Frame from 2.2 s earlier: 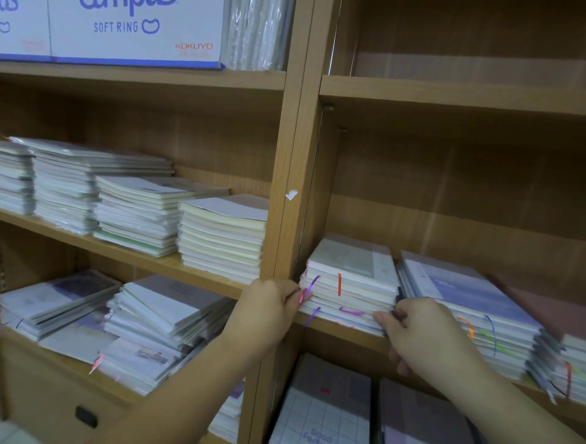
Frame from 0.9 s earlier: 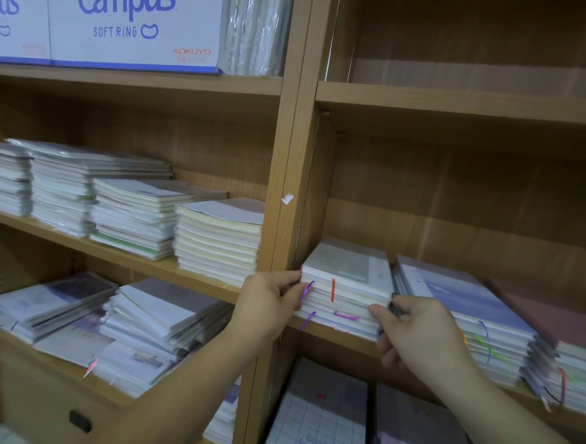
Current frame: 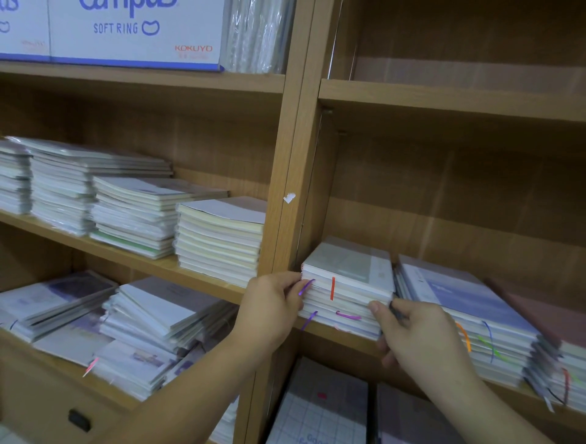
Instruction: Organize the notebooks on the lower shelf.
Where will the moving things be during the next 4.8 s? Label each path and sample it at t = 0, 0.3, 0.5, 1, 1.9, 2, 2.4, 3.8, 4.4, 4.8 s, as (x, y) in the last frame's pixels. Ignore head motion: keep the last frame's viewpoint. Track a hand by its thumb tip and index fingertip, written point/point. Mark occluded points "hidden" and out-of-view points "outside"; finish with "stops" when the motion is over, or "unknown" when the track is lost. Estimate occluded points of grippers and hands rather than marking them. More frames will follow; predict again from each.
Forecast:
blue plaid Good Fortune notebook stack: (321, 410) (321, 410) (321, 410) (321, 410) (321, 410) (321, 410) (321, 410) (321, 410) (325, 429) (322, 427)
left hand: (304, 279)/(310, 279) (306, 283)/(312, 275) (307, 271)/(310, 271) (307, 273)/(310, 263) (286, 325)/(305, 304) (285, 326)/(303, 300) (267, 416)/(277, 415) outside outside outside
right hand: (375, 300)/(383, 332) (379, 304)/(378, 325) (381, 297)/(392, 313) (383, 296)/(388, 323) (353, 325)/(366, 327) (353, 327)/(367, 333) (341, 415)/outside outside outside outside

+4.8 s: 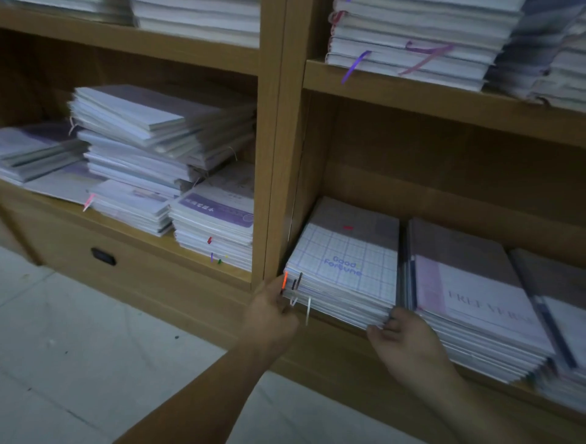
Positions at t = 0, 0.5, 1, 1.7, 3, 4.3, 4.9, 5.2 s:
left hand: (287, 304)/(301, 277) (294, 287)/(307, 270) (295, 272)/(299, 263) (294, 274)/(296, 265) (403, 343)/(403, 353) (416, 331)/(408, 317) (427, 322)/(412, 311) (433, 317)/(415, 314)
right hand: (365, 330)/(376, 334) (385, 306)/(402, 334) (378, 308)/(406, 329) (379, 305)/(404, 328) (504, 377)/(514, 389) (509, 363)/(547, 389) (515, 354)/(543, 372) (520, 350)/(546, 373)

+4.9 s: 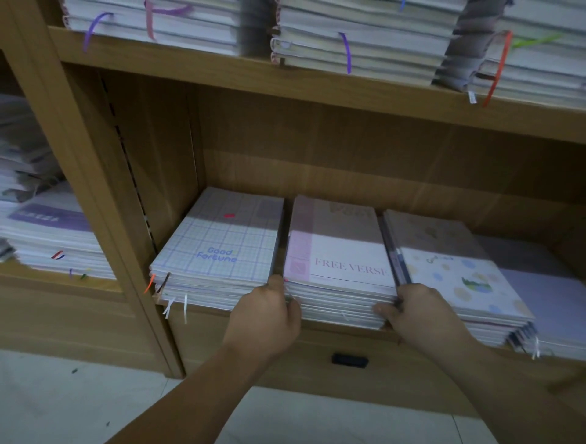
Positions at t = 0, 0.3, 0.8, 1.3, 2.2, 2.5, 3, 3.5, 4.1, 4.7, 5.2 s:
pastel polka-dot notebook stack: (453, 273) (453, 273) (453, 273) (453, 273) (442, 277) (442, 277) (444, 276) (445, 275) stops
left hand: (296, 292)/(285, 284) (299, 286)/(288, 286) (294, 303)/(286, 309) (417, 349)/(411, 358) (424, 325)/(406, 324) (419, 330)/(401, 317) (429, 305)/(409, 318) (433, 301)/(413, 307) (429, 311)/(410, 313) (432, 306)/(414, 317) (427, 304)/(411, 316)
right hand: (375, 302)/(396, 312) (378, 297)/(396, 313) (388, 294)/(403, 315) (469, 328)/(515, 352) (486, 338)/(509, 356) (485, 339)/(513, 356) (492, 325)/(511, 344) (501, 318)/(502, 323) (492, 331)/(515, 335) (499, 329)/(518, 340) (497, 322)/(519, 340)

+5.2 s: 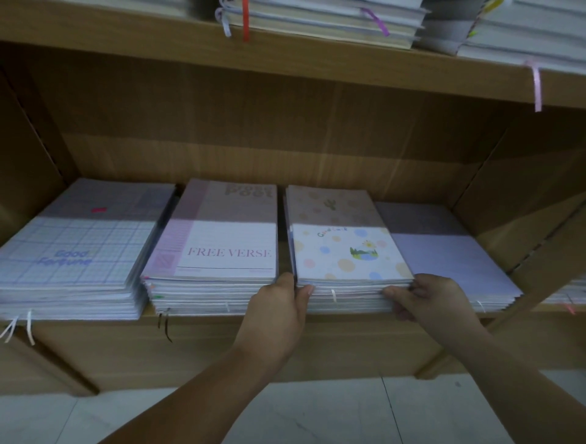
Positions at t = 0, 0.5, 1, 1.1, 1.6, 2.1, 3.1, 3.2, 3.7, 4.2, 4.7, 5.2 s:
left hand: (309, 282)/(296, 296) (306, 287)/(297, 287) (304, 289)/(295, 293) (305, 289)/(295, 293) (305, 289)/(296, 294) (308, 280)/(295, 288) (290, 327)/(281, 338) (310, 331)/(303, 342) (427, 313)/(416, 317) (422, 313)/(416, 320) (420, 329)/(418, 294) (413, 306)/(414, 318)
right hand: (384, 289)/(403, 304) (382, 300)/(403, 306) (388, 294)/(400, 300) (389, 291)/(400, 298) (384, 298)/(406, 306) (382, 288)/(401, 299) (361, 313)/(384, 332) (372, 309)/(402, 330) (469, 320)/(496, 320) (475, 309)/(485, 297) (477, 314)/(485, 305) (478, 309)/(494, 303)

